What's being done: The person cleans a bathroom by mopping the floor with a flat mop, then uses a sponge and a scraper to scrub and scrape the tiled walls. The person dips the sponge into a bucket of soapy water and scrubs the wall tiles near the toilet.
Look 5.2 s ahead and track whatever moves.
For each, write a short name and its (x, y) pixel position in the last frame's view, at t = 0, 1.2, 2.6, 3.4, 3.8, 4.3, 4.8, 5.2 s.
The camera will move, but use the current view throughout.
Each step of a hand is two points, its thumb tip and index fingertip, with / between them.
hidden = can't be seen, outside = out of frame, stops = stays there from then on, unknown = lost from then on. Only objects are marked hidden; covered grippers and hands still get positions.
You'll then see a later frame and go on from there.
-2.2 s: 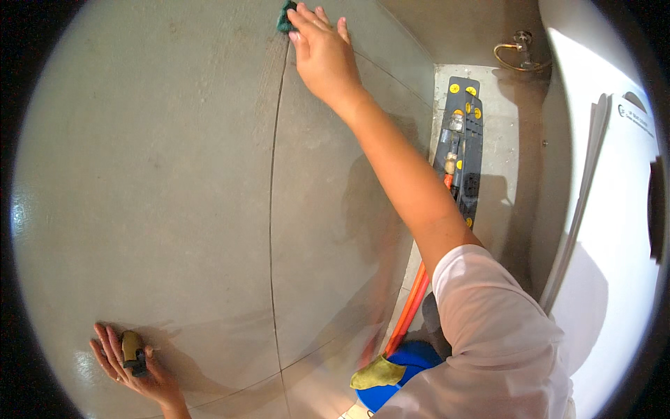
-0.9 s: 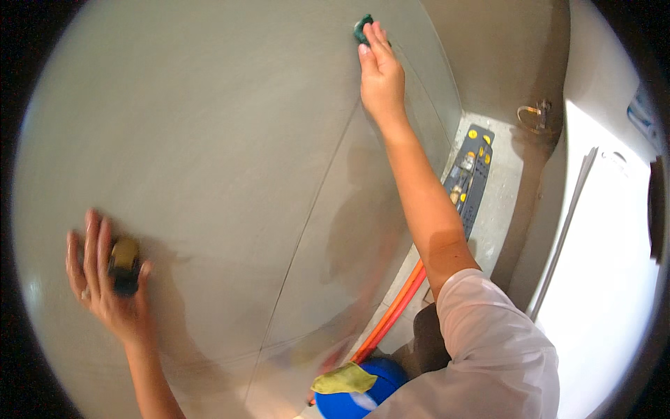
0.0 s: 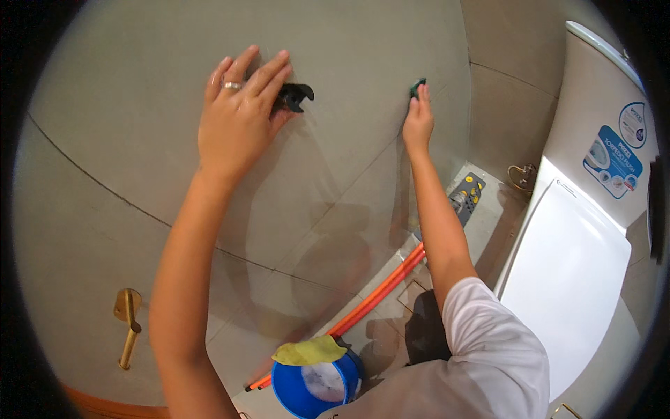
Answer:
green scouring sponge: (418, 89) (347, 155) (387, 121) (337, 112) (99, 177) (101, 184) (91, 155) (86, 130)
left hand: (286, 111)/(288, 67) (315, 373)/(299, 365) (355, 371)/(347, 369) (357, 368)/(349, 365) (360, 366)/(351, 361) (364, 365)/(354, 359) (291, 378)/(274, 375) (288, 371)/(282, 366)
right hand: (402, 109)/(411, 91) (353, 167)/(352, 143) (370, 145)/(376, 121) (332, 142)/(332, 114) (124, 206)/(94, 189) (136, 211)/(103, 205) (122, 187)/(95, 172) (114, 158)/(87, 141)

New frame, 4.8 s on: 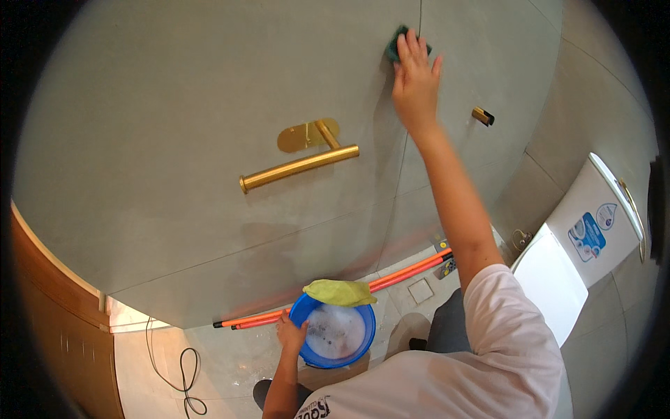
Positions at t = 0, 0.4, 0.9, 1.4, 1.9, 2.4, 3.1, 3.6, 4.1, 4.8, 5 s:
green scouring sponge: (406, 46) (417, 35) outside (401, 64) (399, 101) (415, 93) (445, 77) (450, 73) (463, 54) (383, 112) (381, 198)
left hand: (301, 321)/(284, 312) (298, 314)/(292, 308) (302, 308)/(297, 306) (301, 307)/(297, 306) (301, 308)/(297, 305) (297, 307)/(292, 306) (299, 308)/(294, 307) (298, 308)/(293, 305) (300, 307)/(295, 305) (297, 309)/(292, 307) (292, 320)/(288, 317)
right hand: (398, 78)/(397, 53) (409, 62)/(410, 38) (406, 17)/outside (396, 95)/(392, 69) (399, 106)/(396, 85) (419, 102)/(422, 81) (450, 81)/(456, 65) (451, 82)/(456, 67) (463, 58)/(467, 46) (383, 137)/(380, 115) (382, 201)/(373, 186)

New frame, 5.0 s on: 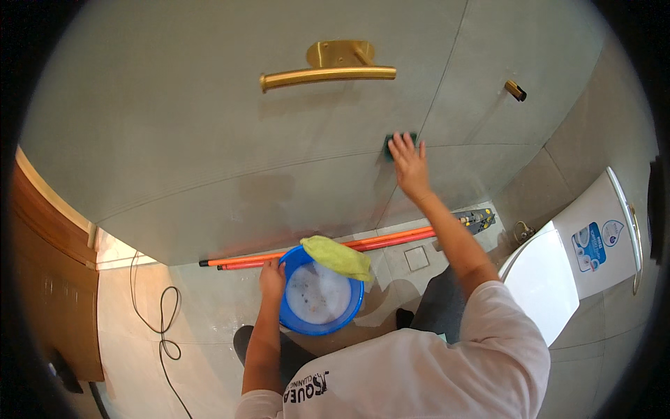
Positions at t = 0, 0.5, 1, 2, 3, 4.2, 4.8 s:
green scouring sponge: (399, 147) (396, 153) (437, 125) (456, 158) (402, 196) (397, 196) (451, 201)
blue plastic bucket: (320, 289) (315, 301) (309, 302) (304, 307) (298, 308) (299, 305) (301, 301)
left hand: (281, 265)/(277, 261) (277, 276)/(266, 270) (299, 255)/(281, 259) (291, 260)/(280, 261) (280, 261)/(273, 264) (277, 260)/(275, 266) (280, 258)/(278, 261)
right hand: (400, 150)/(394, 132) (395, 161)/(387, 141) (436, 132)/(441, 111) (441, 163)/(453, 155) (390, 196)/(401, 188) (396, 201)/(405, 198) (445, 195)/(451, 194)

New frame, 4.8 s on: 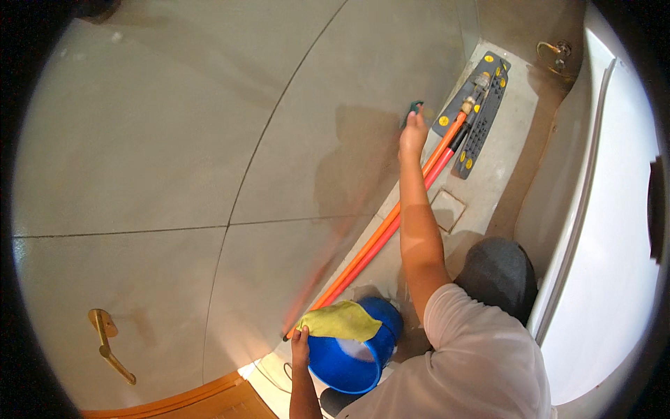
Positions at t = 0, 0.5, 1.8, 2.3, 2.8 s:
green scouring sponge: (414, 113) (364, 95) (316, 114) (364, 100) (417, 99)
right hand: (398, 116)/(406, 103) (354, 118)/(364, 92) (314, 132)/(323, 101) (353, 116)/(360, 95) (399, 95)/(406, 88)

